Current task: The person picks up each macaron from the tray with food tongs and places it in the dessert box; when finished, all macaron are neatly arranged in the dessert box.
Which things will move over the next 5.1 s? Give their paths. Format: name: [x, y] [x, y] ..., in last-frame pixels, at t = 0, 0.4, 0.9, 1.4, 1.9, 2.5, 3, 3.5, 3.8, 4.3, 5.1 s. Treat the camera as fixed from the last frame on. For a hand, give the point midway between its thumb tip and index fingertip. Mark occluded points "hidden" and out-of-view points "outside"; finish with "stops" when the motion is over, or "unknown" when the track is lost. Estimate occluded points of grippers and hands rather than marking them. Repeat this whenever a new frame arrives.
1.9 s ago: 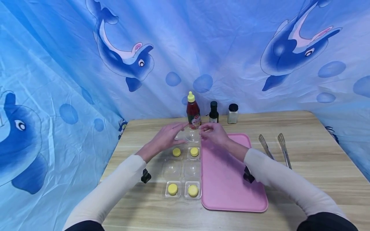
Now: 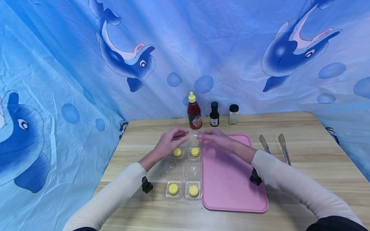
clear plastic dessert box lid: [194, 136] [195, 138] [195, 144] [195, 150] stops
left hand: [185, 136] [187, 138] [186, 145] [186, 149] [186, 150] [186, 150] [185, 150] [186, 150] [186, 150] [186, 150] [169, 129]
right hand: [195, 137] [195, 137] [196, 145] [195, 150] [195, 150] [195, 150] [195, 150] [195, 149] [195, 150] [196, 149] [189, 135]

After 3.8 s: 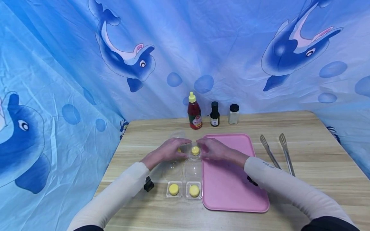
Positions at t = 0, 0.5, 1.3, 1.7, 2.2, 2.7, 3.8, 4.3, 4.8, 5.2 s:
left hand: [187, 150] [187, 150] [169, 130] [165, 132] [167, 135] [168, 135] [171, 133] [170, 131] [170, 134] [169, 138]
right hand: [196, 150] [196, 149] [189, 135] [185, 134] [181, 136] [181, 135] [182, 132] [184, 136] [185, 137] [182, 138]

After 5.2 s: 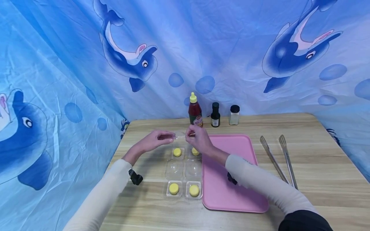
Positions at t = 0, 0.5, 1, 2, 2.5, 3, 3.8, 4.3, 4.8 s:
clear plastic dessert box lid: [180, 137] [178, 139] [176, 143] [177, 150] stops
left hand: [170, 137] [169, 140] [168, 143] [169, 150] [170, 151] [169, 151] [177, 151] [182, 163] [183, 167]
right hand: [183, 137] [178, 139] [177, 143] [176, 151] [177, 151] [178, 150] [193, 150] [200, 161] [199, 167]

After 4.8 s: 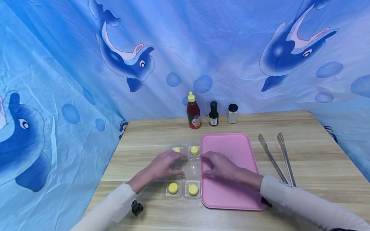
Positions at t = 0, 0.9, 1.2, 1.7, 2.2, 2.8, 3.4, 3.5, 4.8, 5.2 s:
clear plastic dessert box lid: [193, 168] [193, 168] [193, 163] [193, 156] [192, 155] [193, 153] [196, 153] [196, 154] [194, 164] [193, 173]
left hand: [182, 167] [182, 167] [183, 162] [185, 156] [185, 156] [187, 153] [187, 153] [187, 153] [186, 165] [185, 176]
right hand: [198, 166] [198, 166] [197, 161] [197, 156] [199, 151] [200, 152] [203, 156] [203, 156] [196, 165] [195, 176]

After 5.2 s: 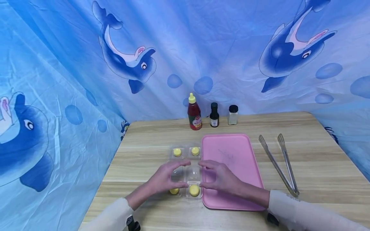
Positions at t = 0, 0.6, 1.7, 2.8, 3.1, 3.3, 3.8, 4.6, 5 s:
clear plastic dessert box lid: [194, 173] [194, 188] stops
left hand: [186, 176] [185, 187] [185, 190] [186, 189] [185, 187] [182, 179] [170, 162] [162, 167] [163, 168]
right hand: [196, 176] [195, 188] [194, 190] [195, 189] [195, 185] [193, 180] [183, 170] [176, 168] [176, 168]

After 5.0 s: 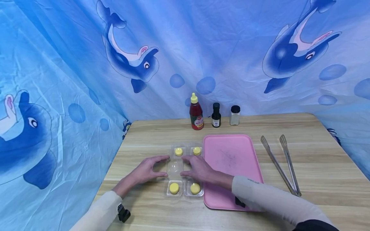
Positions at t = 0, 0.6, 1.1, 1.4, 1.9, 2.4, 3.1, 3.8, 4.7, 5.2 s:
clear plastic dessert box lid: [175, 169] [176, 169] [178, 165] [179, 159] [183, 157] [184, 157] [182, 157] [179, 162] [174, 186] [174, 187]
left hand: [165, 167] [164, 168] [167, 164] [170, 162] [174, 158] [173, 160] [173, 158] [170, 163] [165, 185] [165, 188]
right hand: [178, 168] [177, 168] [180, 162] [184, 157] [188, 158] [189, 161] [186, 160] [179, 162] [174, 184] [174, 188]

